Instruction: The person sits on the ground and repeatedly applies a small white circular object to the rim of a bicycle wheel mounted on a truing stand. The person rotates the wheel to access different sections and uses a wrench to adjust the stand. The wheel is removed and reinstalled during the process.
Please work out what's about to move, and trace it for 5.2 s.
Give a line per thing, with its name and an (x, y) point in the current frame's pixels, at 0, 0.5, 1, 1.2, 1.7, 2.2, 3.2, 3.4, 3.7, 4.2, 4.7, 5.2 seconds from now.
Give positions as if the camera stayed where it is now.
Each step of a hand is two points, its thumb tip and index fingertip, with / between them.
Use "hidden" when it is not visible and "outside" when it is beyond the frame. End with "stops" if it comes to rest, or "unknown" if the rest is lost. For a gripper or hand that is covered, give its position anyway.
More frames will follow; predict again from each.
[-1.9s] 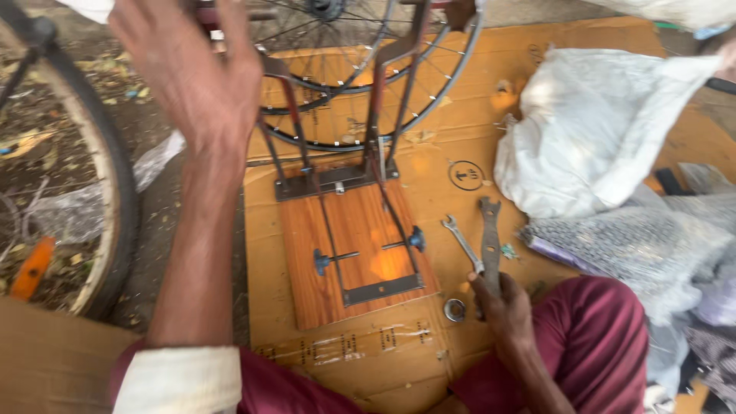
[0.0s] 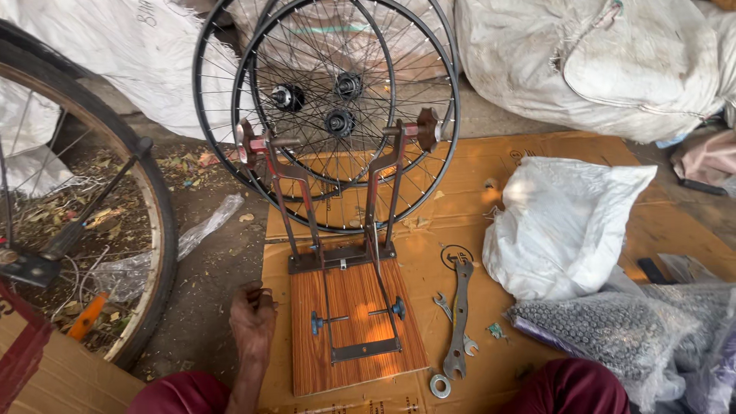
black spoked bicycle wheel without tire: hidden hidden (608, 275) (429, 248) (206, 249) (249, 193) (350, 160) (343, 162) (345, 168) (353, 161) (352, 168) (356, 170)
left hand: (265, 294)/(259, 287) (258, 291)/(253, 283) (369, 402)/(346, 316) outside/(305, 332) outside/(42, 388) (64, 407)/outside outside outside outside outside (253, 95)/(245, 105) (303, 169)/(290, 165)

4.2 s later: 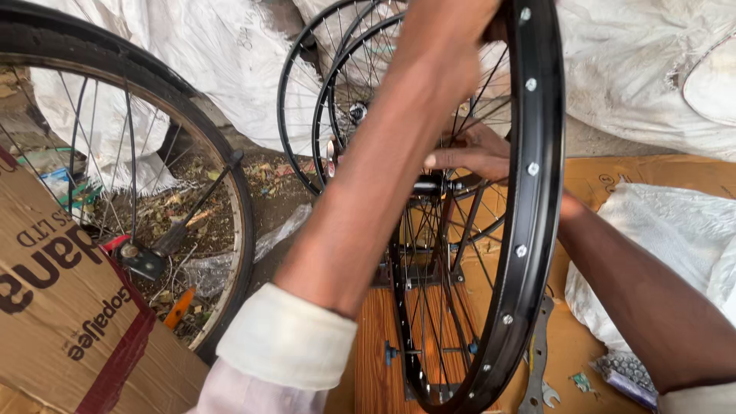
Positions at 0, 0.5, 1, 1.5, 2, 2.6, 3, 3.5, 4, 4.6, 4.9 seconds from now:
black spoked bicycle wheel without tire: (431, 186) (426, 191) (429, 192) (432, 201) (425, 212) (424, 209) (424, 205) stops
metal truing stand with wooden base: (412, 278) (402, 278) (406, 276) (410, 281) (403, 291) stops
left hand: outside (341, 121)/(331, 128) (379, 189)/(364, 183) (364, 191)/(356, 205) (351, 194)/(349, 202) (356, 191)/(340, 194) (298, 181)/(296, 172) (262, 165)/(303, 189) (266, 166)/(304, 198) (278, 159)/(304, 200) (272, 165)/(307, 196)
right hand: (429, 163)/(424, 131) (436, 111)/(433, 147) (426, 117)/(448, 154) (416, 122)/(429, 162) (404, 124)/(430, 169) (409, 144)/(428, 152) (406, 133)/(429, 153) (402, 133)/(425, 157) (401, 136)/(423, 150) (397, 137)/(417, 156) (398, 137)/(420, 160)

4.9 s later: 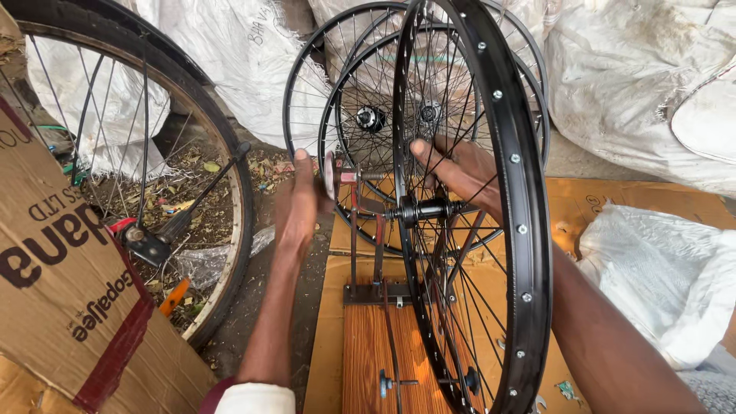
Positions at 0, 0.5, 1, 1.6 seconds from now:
black spoked bicycle wheel without tire: (428, 209) (423, 212) (412, 214) (405, 226)
metal truing stand with wooden base: (397, 294) (400, 296) (430, 286) (436, 270)
left hand: (283, 162)/(314, 196) (301, 141)/(303, 175) (407, 156)/(387, 145) (387, 178)/(369, 166)
right hand: (415, 145)/(429, 169) (408, 161)/(416, 169) (492, 145)/(493, 118) (533, 138)/(536, 149)

